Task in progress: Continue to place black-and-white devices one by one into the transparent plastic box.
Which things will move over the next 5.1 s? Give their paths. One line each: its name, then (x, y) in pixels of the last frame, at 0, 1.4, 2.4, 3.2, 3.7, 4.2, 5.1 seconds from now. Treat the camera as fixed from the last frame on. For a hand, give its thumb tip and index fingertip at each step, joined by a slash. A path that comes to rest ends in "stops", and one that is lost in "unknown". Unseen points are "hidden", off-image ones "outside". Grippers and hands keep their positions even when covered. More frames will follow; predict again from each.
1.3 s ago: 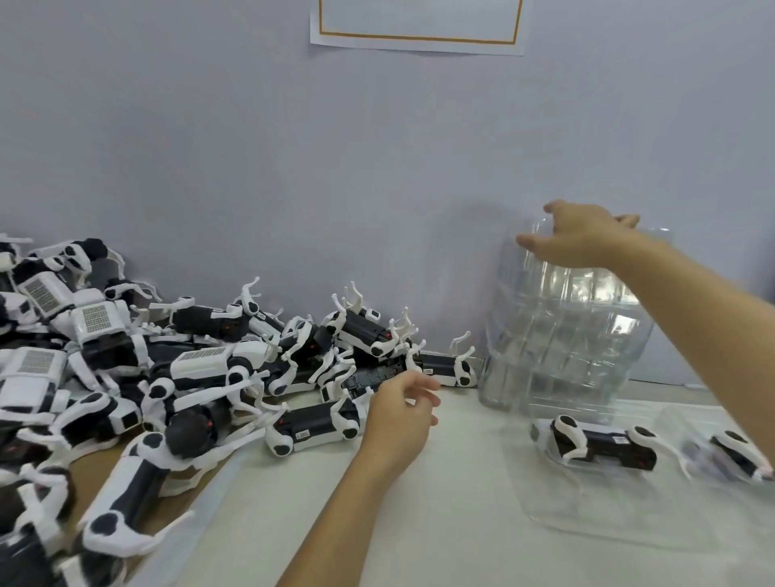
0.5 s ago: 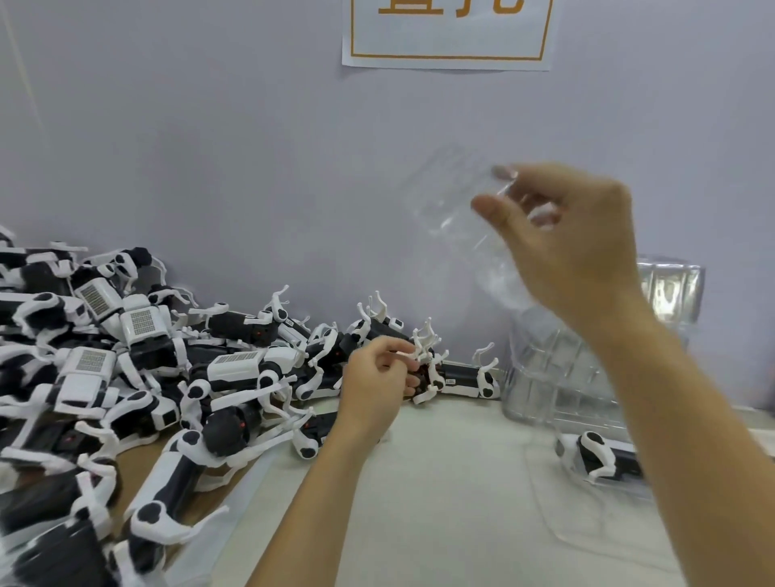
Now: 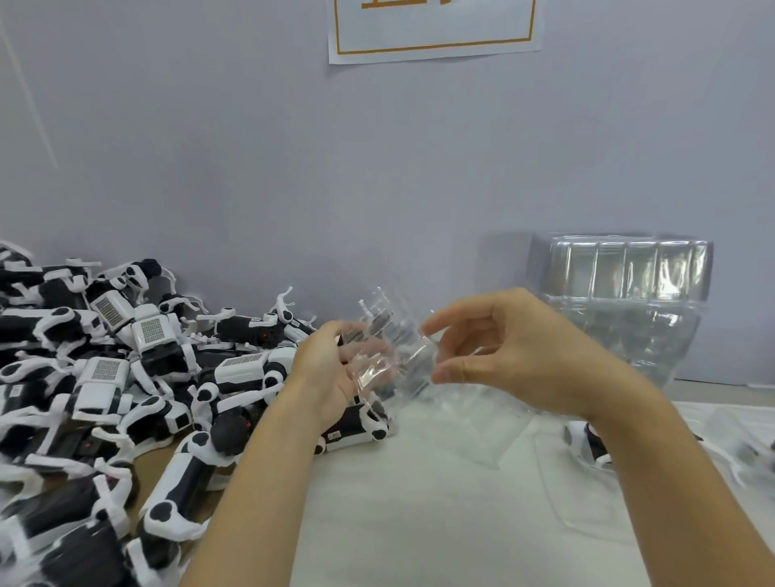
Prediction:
clear plastic blister tray: (430, 381) (451, 496) (451, 496) (451, 496) (451, 496) (441, 494) (447, 486)
black-and-white robot dog device: (351, 426) (365, 424) (450, 319) (471, 353) (449, 368) (452, 394) (430, 428)
left hand: (348, 324)/(371, 327) (374, 398)/(383, 398) (393, 304)/(414, 304) (437, 276)/(459, 275) (411, 349)/(420, 331) (378, 413)/(400, 422) (381, 411)/(404, 416)
right hand: (425, 379)/(419, 341) (444, 446)/(438, 416) (420, 349)/(431, 329) (454, 352)/(438, 329) (436, 387)/(424, 352) (432, 405)/(435, 381) (431, 441)/(411, 405)

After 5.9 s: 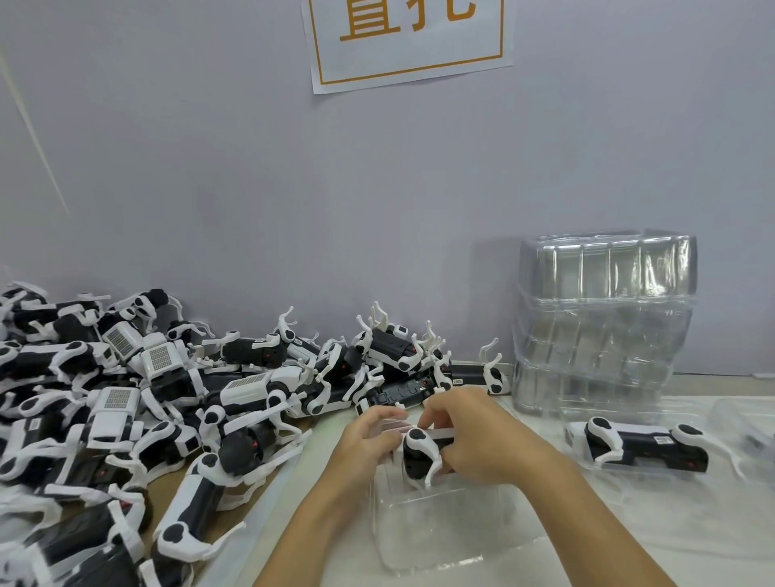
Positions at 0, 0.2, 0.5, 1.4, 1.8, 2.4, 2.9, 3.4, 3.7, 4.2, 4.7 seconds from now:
black-and-white robot dog device: (431, 453) (430, 454) (429, 458) (450, 459) (451, 456) (451, 455) (424, 458) (424, 461) (450, 458) (449, 457) (426, 457)
left hand: (394, 444)/(407, 420) (399, 450)/(409, 421) (396, 453)/(409, 421) (432, 432)/(416, 440) (443, 441)/(416, 438) (435, 427)/(417, 424) (387, 417)/(408, 424) (395, 425)/(405, 430) (393, 422)/(405, 427) (394, 422)/(406, 427) (398, 417)/(406, 425)
right hand: (428, 455)/(417, 431) (429, 458)/(413, 427) (435, 460)/(413, 430) (477, 435)/(485, 430) (468, 430)/(483, 421) (465, 437)/(480, 417) (408, 449)/(389, 435) (406, 453)/(390, 435) (456, 429)/(452, 410) (462, 435)/(467, 432) (407, 446)/(396, 425)

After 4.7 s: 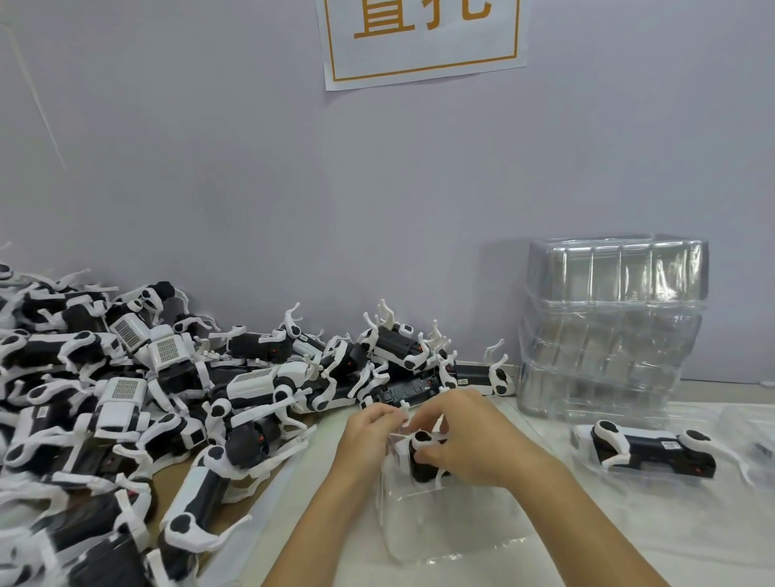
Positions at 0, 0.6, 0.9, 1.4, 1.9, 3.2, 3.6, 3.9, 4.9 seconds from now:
clear plastic blister tray: (455, 491) (432, 471) (432, 473) (437, 460) (449, 383) (411, 356) (382, 351) (381, 351) (402, 370)
black-and-white robot dog device: (431, 455) (425, 442) (437, 442) (444, 438) (442, 371) (410, 352) (394, 345) (395, 345) (419, 364)
left hand: (403, 415)/(411, 423) (375, 399)/(390, 394) (476, 476)/(452, 431) (471, 481)/(452, 421) (476, 441)/(455, 384) (395, 333)/(404, 336) (334, 337)/(386, 337) (338, 336)/(387, 336) (357, 347)/(408, 351)
right hand: (412, 444)/(401, 423) (452, 407)/(437, 394) (451, 408)/(436, 395) (468, 378)/(456, 374) (478, 353)/(487, 326) (524, 339)/(504, 327) (450, 366)/(448, 347) (420, 402)/(445, 354) (446, 340)/(446, 349)

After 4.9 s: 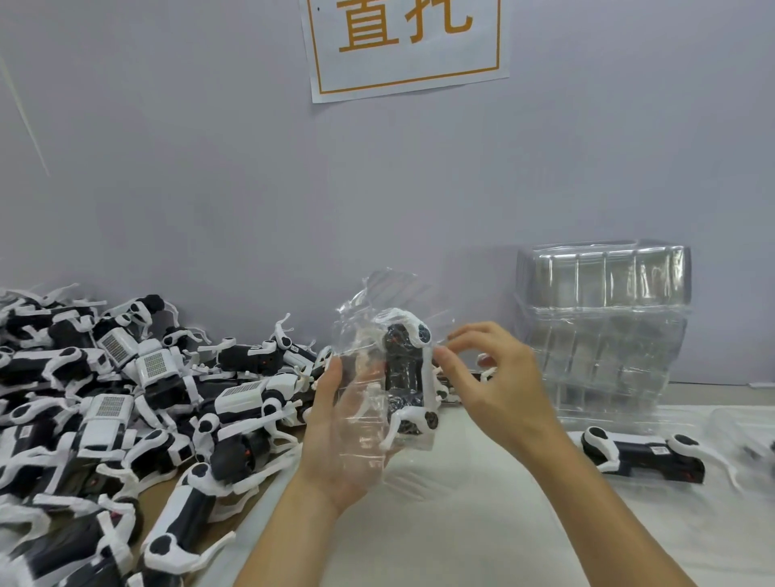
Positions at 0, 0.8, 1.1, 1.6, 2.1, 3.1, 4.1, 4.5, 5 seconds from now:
clear plastic blister tray: (390, 381) (386, 391) (384, 390) (383, 396) (362, 376) (363, 371) (418, 384) (434, 401) (499, 494)
black-and-white robot dog device: (407, 375) (406, 388) (400, 384) (404, 382) (373, 367) (371, 362) (405, 387) (418, 405) (497, 471)
left hand: (344, 358)/(396, 362) (349, 367)/(398, 368) (345, 363)/(391, 362) (360, 373)/(402, 371) (317, 361)/(370, 354) (315, 361)/(371, 357) (442, 431)/(416, 381) (449, 460)/(427, 381) (532, 530)/(506, 420)
right hand: (433, 350)/(433, 359) (409, 357)/(421, 334) (403, 354)/(412, 332) (392, 350)/(397, 322) (397, 386)/(408, 347) (393, 417)/(386, 375) (473, 322)/(461, 311) (436, 392)/(449, 354) (480, 356)/(481, 340)

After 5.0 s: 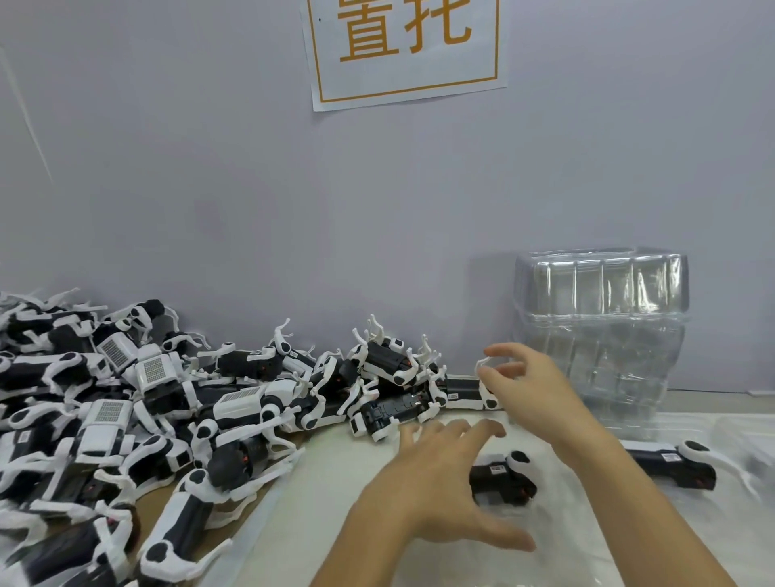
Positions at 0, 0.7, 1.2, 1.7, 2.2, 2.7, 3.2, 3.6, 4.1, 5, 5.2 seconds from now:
clear plastic blister tray: (496, 502) (491, 501) (561, 506) (665, 510) (643, 491) stops
black-and-white robot dog device: (494, 479) (489, 468) (555, 476) (670, 479) (648, 472) stops
bunch of nested clear trays: (604, 284) (604, 284) (604, 284) (604, 284) (604, 284) (600, 283) (576, 248) (507, 189) (446, 394) (440, 415) (440, 414)
left hand: (530, 539)/(504, 428) (429, 417)/(406, 450) (498, 431)/(487, 454) (560, 499)/(577, 486) (443, 456)/(471, 447) (439, 451)/(465, 449) (437, 450)/(464, 444) (398, 319)/(409, 312) (427, 334)/(431, 343) (413, 362)/(434, 365) (412, 356)/(433, 361)
right hand: (478, 363)/(479, 347) (507, 359)/(499, 343) (513, 359)/(503, 342) (522, 355)/(512, 340) (555, 285)/(546, 271) (536, 278)/(549, 256) (542, 212)/(551, 207) (515, 84)/(519, 111) (458, 310)/(462, 322) (446, 351)/(462, 344) (452, 353)/(462, 350)

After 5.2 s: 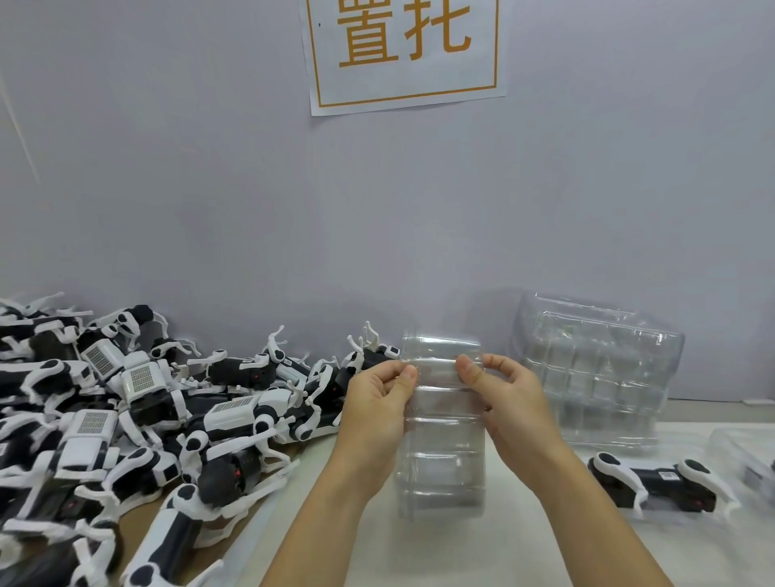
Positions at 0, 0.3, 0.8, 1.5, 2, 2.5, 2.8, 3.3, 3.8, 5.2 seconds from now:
bunch of nested clear trays: (443, 426) (444, 427) (449, 428) (400, 381) (481, 334) (545, 297) (577, 279) stops
clear plastic blister tray: hidden hidden (425, 436) (480, 375) (539, 356) (612, 332) (666, 315) (594, 320) (367, 478) (428, 516)
left hand: (412, 365)/(433, 370) (423, 369)/(435, 375) (427, 377)/(444, 364) (358, 348)/(375, 336) unknown
right hand: (454, 363)/(463, 359) (459, 365)/(449, 379) (457, 362)/(448, 373) (510, 334)/(497, 346) unknown

